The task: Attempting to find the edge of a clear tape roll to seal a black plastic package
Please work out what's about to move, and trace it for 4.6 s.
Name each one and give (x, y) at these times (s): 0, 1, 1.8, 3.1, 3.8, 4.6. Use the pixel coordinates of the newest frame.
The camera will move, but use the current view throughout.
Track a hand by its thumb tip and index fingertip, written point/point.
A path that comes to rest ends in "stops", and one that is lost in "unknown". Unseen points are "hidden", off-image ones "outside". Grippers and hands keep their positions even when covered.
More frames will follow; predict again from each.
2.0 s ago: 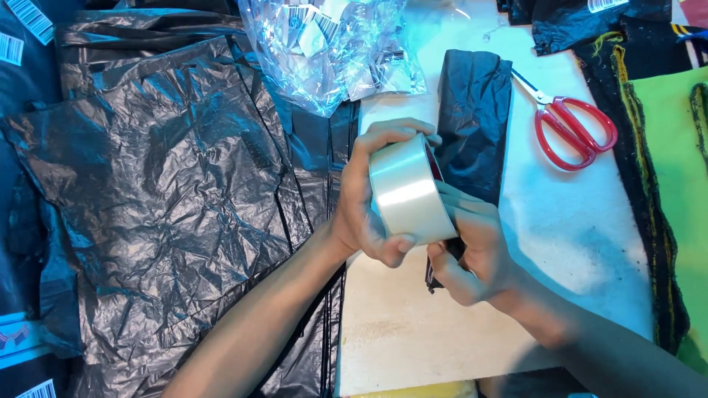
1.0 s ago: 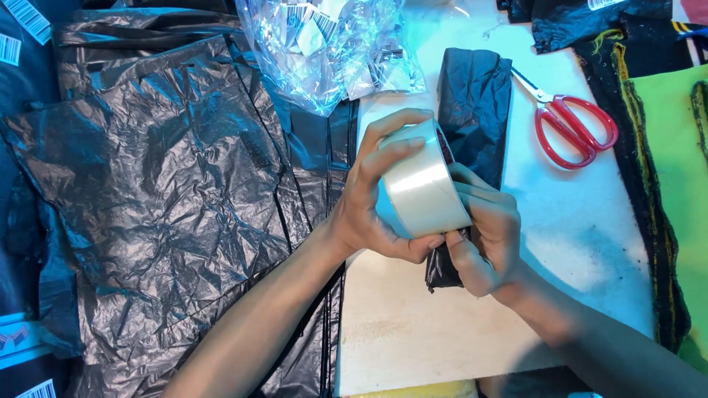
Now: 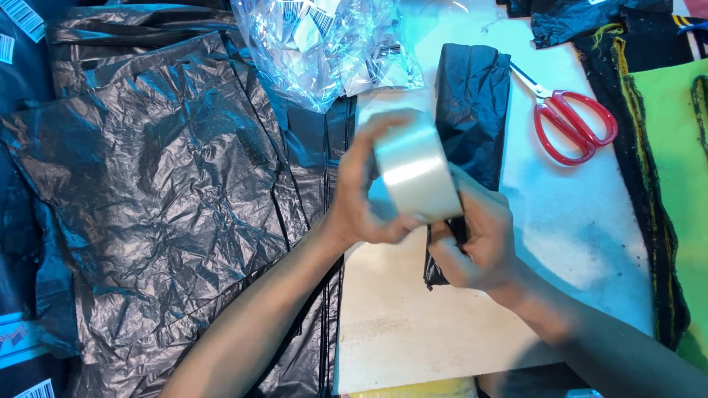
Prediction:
clear tape roll: (417, 169) (409, 165) (438, 168) (411, 155) (431, 158) (409, 153)
left hand: (415, 217)/(405, 121) (387, 222)/(369, 124) (445, 253)/(424, 149) (393, 204)/(422, 111) (424, 198)/(440, 138) (355, 139)/(411, 145)
right hand: (430, 226)/(419, 197) (442, 214)/(466, 170) (458, 212)/(434, 189) (415, 204)/(397, 192) (439, 208)/(419, 198) (415, 200)/(407, 209)

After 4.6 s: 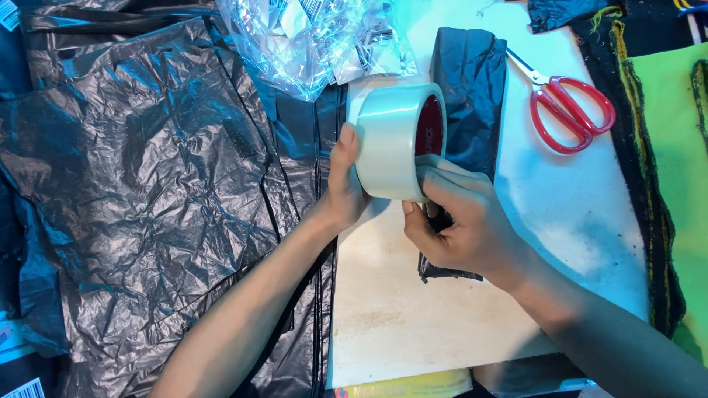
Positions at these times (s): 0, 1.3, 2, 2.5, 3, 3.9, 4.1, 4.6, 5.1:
clear tape roll: (400, 142) (414, 124) (391, 148) (392, 150) (392, 143) (397, 138) (393, 137) (385, 140) (424, 137)
left hand: (345, 128)/(404, 133) (386, 166)/(365, 109) (331, 133)/(331, 152) (325, 136)/(335, 152) (320, 124)/(383, 130) (353, 148)/(399, 106) (349, 136)/(400, 110) (331, 118)/(347, 142) (378, 180)/(382, 73)
right hand: (406, 191)/(399, 200) (431, 185)/(421, 166) (412, 211)/(411, 194) (411, 212)/(411, 194) (409, 205)/(408, 188) (421, 182)/(410, 174) (415, 185)/(407, 183) (412, 189)/(407, 190) (435, 195)/(441, 178)

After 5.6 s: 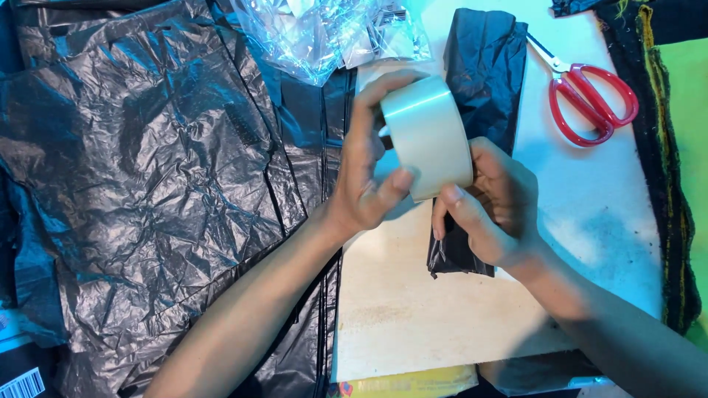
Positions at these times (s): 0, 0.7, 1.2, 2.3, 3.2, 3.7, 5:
left hand: (404, 173)/(407, 85) (423, 209)/(411, 102) (425, 203)/(413, 99) (423, 201)/(415, 98) (427, 200)/(419, 100) (426, 204)/(418, 101) (428, 206)/(416, 101)
right hand: (443, 190)/(438, 168) (461, 201)/(441, 184) (464, 198)/(442, 180) (463, 192)/(432, 180) (466, 198)/(433, 190) (463, 198)/(439, 210) (448, 205)/(432, 184)

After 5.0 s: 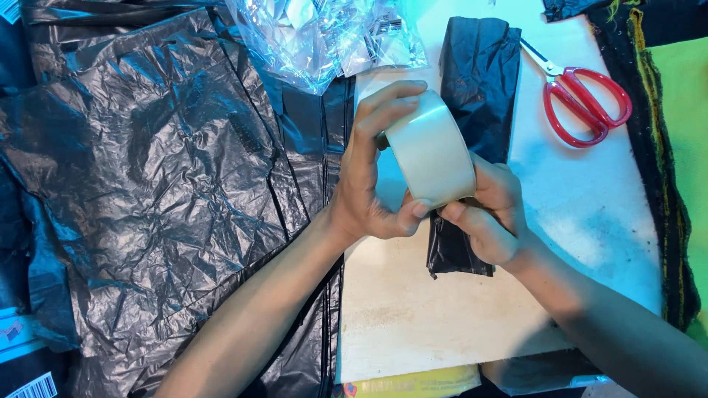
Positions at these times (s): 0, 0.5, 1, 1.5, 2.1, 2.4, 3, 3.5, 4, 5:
clear tape roll: (429, 149) (427, 148) (427, 148) (429, 149) (432, 150) (430, 150) (429, 151) (430, 151) (429, 152) (420, 160)
left hand: (423, 207)/(410, 107) (422, 202)/(408, 105) (422, 204)/(410, 106) (422, 206)/(410, 105) (425, 206)/(411, 109) (426, 207)/(413, 109) (425, 211)/(412, 111) (426, 212)/(412, 111) (423, 210)/(412, 109) (416, 225)/(408, 125)
right hand: (445, 205)/(429, 185) (446, 201)/(430, 189) (441, 204)/(423, 169) (445, 202)/(423, 179) (439, 208)/(423, 177) (437, 210)/(421, 187) (437, 213)/(421, 193) (433, 215)/(419, 191) (434, 212)/(418, 190) (415, 236)/(414, 210)

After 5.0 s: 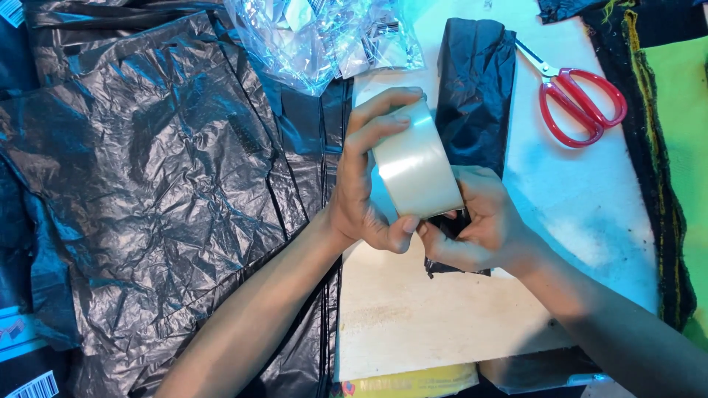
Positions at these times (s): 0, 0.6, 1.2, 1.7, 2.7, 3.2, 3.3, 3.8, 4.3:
clear tape roll: (416, 160) (412, 164) (411, 164) (411, 164) (401, 144) (388, 135) (387, 130) (390, 128) (394, 132)
left hand: (411, 223)/(404, 126) (405, 225)/(400, 134) (406, 225)/(399, 139) (404, 228)/(402, 136) (412, 202)/(360, 118) (430, 190)/(356, 140) (430, 179)/(354, 135) (436, 173)/(366, 133) (436, 178)/(367, 132)
right hand: (412, 235)/(411, 210) (405, 234)/(411, 212) (399, 236)/(409, 212) (401, 235)/(409, 212) (427, 204)/(453, 155) (451, 150)/(456, 140) (447, 144)/(454, 136) (453, 133)/(458, 131) (460, 139)/(459, 132)

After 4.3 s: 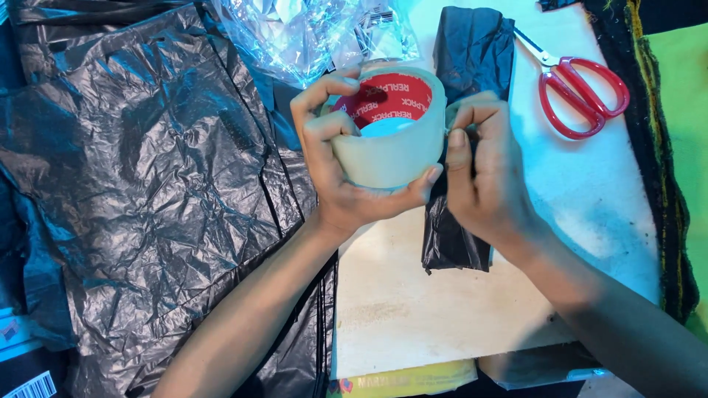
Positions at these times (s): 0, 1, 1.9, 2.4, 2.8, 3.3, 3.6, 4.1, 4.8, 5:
clear tape roll: (387, 126) (385, 124) (387, 122) (397, 133) (389, 134) (410, 145) (421, 154) (422, 163) (424, 169) (426, 168)
left hand: (430, 173)/(357, 127) (428, 167)/(355, 116) (429, 163)/(359, 125) (437, 181)/(371, 115) (416, 194)/(355, 116) (427, 168)/(393, 118) (412, 176)/(429, 106) (420, 197)/(443, 149) (422, 201)/(480, 173) (430, 203)/(481, 158)
right hand: (456, 133)/(455, 125) (452, 130)/(452, 121) (451, 125)/(452, 118) (472, 111)/(467, 110) (481, 102)/(472, 103) (481, 108)/(483, 101) (483, 131)/(488, 125) (502, 118)/(489, 112) (509, 128)/(501, 120) (652, 46)/(613, 42)

